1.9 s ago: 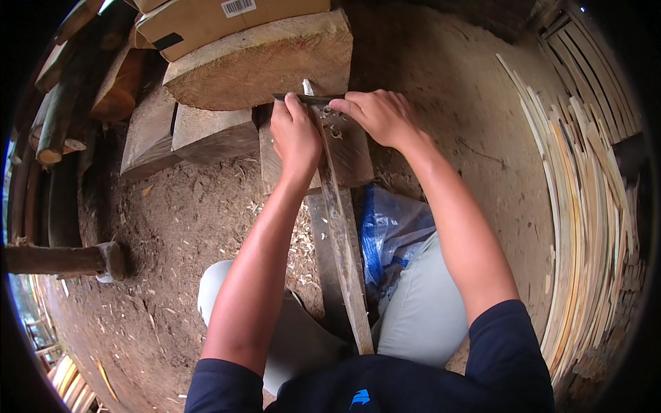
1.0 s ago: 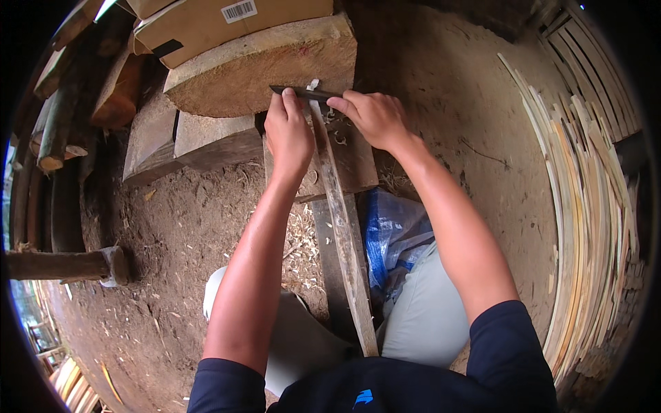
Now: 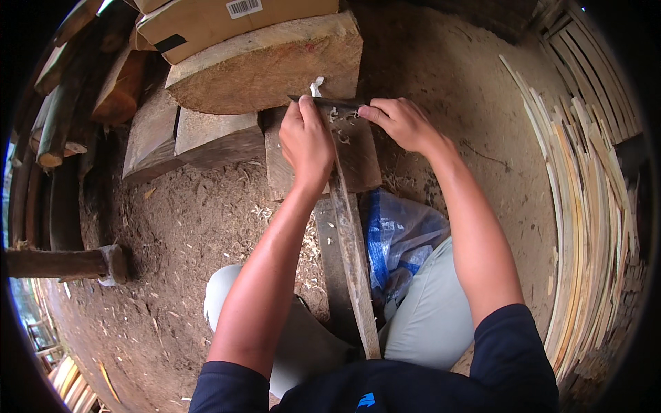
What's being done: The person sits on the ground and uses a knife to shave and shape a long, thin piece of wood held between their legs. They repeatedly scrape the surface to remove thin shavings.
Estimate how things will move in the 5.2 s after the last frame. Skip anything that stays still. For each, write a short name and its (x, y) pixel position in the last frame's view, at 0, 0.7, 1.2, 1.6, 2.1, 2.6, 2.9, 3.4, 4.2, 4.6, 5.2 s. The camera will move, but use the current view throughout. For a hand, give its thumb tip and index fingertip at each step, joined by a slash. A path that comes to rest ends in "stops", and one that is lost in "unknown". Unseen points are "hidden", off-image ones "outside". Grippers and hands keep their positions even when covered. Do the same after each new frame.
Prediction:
long thin wooden stick: (346, 222) (343, 218) (347, 222) (348, 223) (353, 233) (355, 242) (347, 250) (281, 268) (267, 272) (262, 271) (265, 262)
knife with dark blade: (349, 104) (340, 93) (355, 88) (387, 82) (412, 45) (409, 21) (466, 72) (395, 152) (338, 159) (396, 132) (399, 129)
left hand: (303, 95)/(315, 114) (297, 82)/(303, 99) (323, 108)/(313, 120) (339, 144)/(332, 140) (352, 149)/(346, 145) (363, 153)/(354, 149) (349, 142)/(339, 149) (196, 146)/(219, 170) (194, 159)/(213, 179) (191, 160)/(209, 184) (202, 157)/(218, 178)
right hand: (360, 110)/(380, 119) (351, 97)/(370, 108) (370, 92)/(388, 104) (384, 105)/(397, 119) (386, 83)/(376, 81) (363, 43)/(359, 46) (422, 74)/(429, 70) (404, 172)/(414, 167) (353, 171)/(363, 167) (399, 146)/(410, 146) (412, 137)/(422, 142)

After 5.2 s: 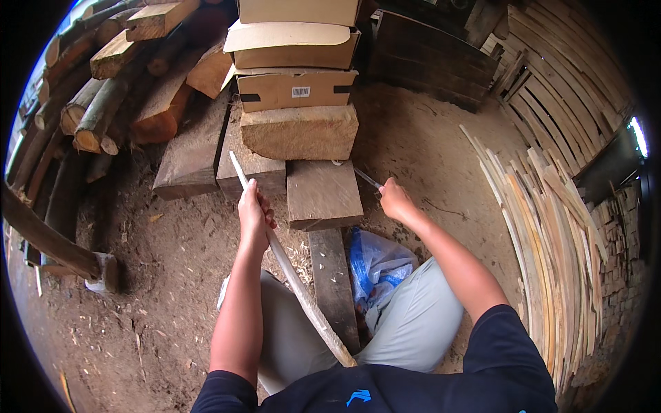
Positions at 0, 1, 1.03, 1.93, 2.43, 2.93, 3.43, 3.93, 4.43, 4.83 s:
long thin wooden stick: (283, 260) (293, 256) (297, 254) (353, 236) (357, 239) (354, 238) (357, 238) (360, 240) (355, 248) (345, 252)
knife with dark blade: (374, 183) (395, 146) (399, 142) (376, 119) (383, 129) (375, 134) (380, 133) (388, 131) hidden hidden
left hand: (252, 179)/(259, 196) (274, 184)/(282, 194) (277, 184)/(286, 193) (344, 178)/(356, 203) (353, 192)/(362, 216) (359, 206)/(356, 215) (362, 211)/(363, 222) (344, 209)/(343, 211) (199, 281)/(217, 288) (180, 284)/(181, 296)
right hand: (382, 187)/(389, 191) (387, 160)/(395, 160) (388, 157)/(396, 158) (347, 141)/(361, 138) (354, 143)/(370, 143) (348, 156)/(363, 148) (355, 144)/(359, 153) (365, 139)/(378, 145) (371, 137)/(367, 137) (372, 135)/(367, 137)

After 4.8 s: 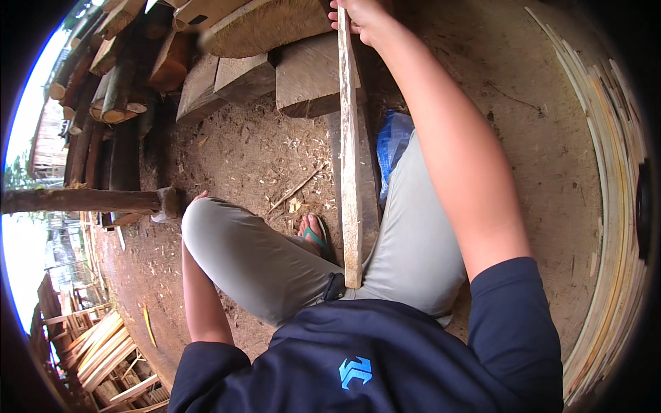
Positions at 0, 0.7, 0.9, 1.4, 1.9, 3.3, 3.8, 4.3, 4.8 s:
long thin wooden stick: (349, 134) (360, 144) (372, 144) (369, 142) (373, 143) (375, 143) (380, 142) (369, 121) (340, 126)
left hand: (206, 191)/(205, 201) (172, 201)/(190, 214) (183, 193)/(200, 204) (169, 197)/(185, 208) (171, 196)/(187, 207) (172, 194)/(189, 204) (180, 203)/(202, 222) (255, 103)/(270, 105) (347, 97)/(331, 106)
right hand: outside (366, 1)/(377, 0) (376, 0)/(386, 2) (377, 1)/(385, 2) outside/(385, 4) (381, 0)/(386, 5) outside/(391, 2) outside (314, 22)/(339, 18)

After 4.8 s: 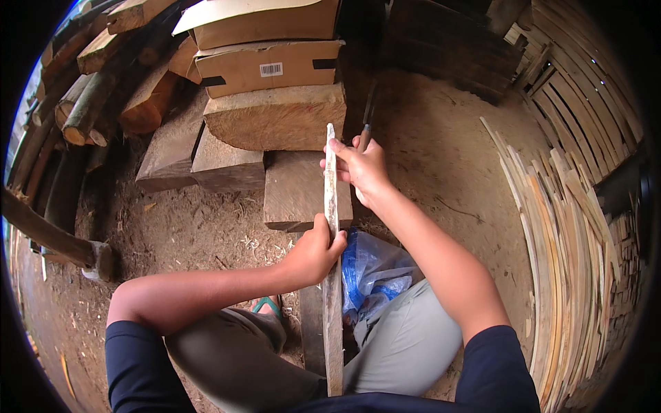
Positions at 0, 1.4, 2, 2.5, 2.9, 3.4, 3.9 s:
long thin wooden stick: (333, 258) (320, 232) stops
knife with dark blade: (368, 124) (350, 160) (328, 162) stops
left hand: (346, 233)/(324, 235) (291, 168)/(302, 184) (293, 159)/(302, 177) stops
right hand: (332, 141)/(353, 142) (349, 164)/(359, 160) (339, 163)/(353, 163) (341, 162)/(360, 164) stops

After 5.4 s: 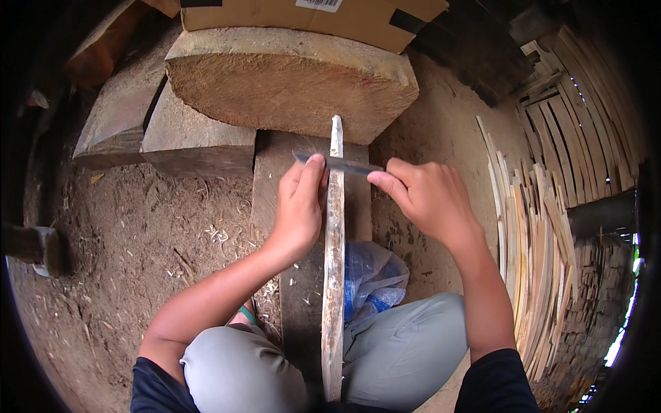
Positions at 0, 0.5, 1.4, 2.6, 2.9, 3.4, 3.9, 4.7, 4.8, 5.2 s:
knife with dark blade: (362, 168) (359, 154) (359, 145) (356, 130) (357, 129) (359, 124) (364, 158) (352, 147) (360, 160) (356, 154)
left hand: (315, 151)/(319, 180) (316, 143)/(320, 170) (317, 127)/(316, 154) (315, 108)/(321, 139) (319, 112)/(319, 144) (318, 106)/(318, 140) (314, 146)/(310, 180) (315, 129)/(316, 160) (322, 142)/(321, 176) (323, 132)/(321, 167)
right hand: (374, 174)/(402, 181) (373, 163)/(402, 174) (372, 151)/(398, 166) (364, 137)/(394, 162) (365, 137)/(391, 155) (371, 131)/(396, 153) (386, 164)/(396, 173) (364, 158)/(378, 170) (370, 164)/(385, 177) (366, 161)/(384, 176)

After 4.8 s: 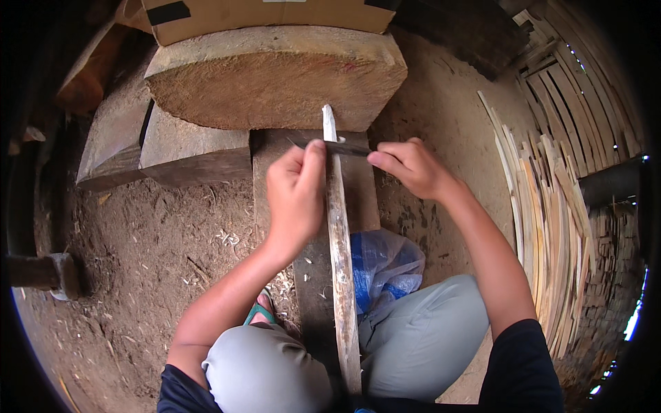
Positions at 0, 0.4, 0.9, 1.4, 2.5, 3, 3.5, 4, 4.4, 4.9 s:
knife with dark blade: (357, 151) (352, 145) (350, 142) (352, 140) (337, 126) (339, 122) (346, 129) (353, 151) (347, 141) (342, 132)
left hand: (316, 137)/(319, 171) (315, 127)/(319, 162) (310, 125)/(313, 158) (314, 119)/(317, 149) (299, 101)/(300, 132) (300, 100)/(300, 131) (306, 117)/(304, 152) (302, 136)/(309, 169) (302, 127)/(304, 157) (296, 117)/(298, 144)
right hand: (369, 154)/(387, 165) (364, 151)/(385, 164) (362, 151)/(381, 164) (365, 148)/(382, 162) (350, 138)/(369, 156) (351, 134)/(373, 152) (356, 137)/(381, 154) (371, 155)/(406, 175) (365, 148)/(403, 162) (358, 138)/(393, 150)

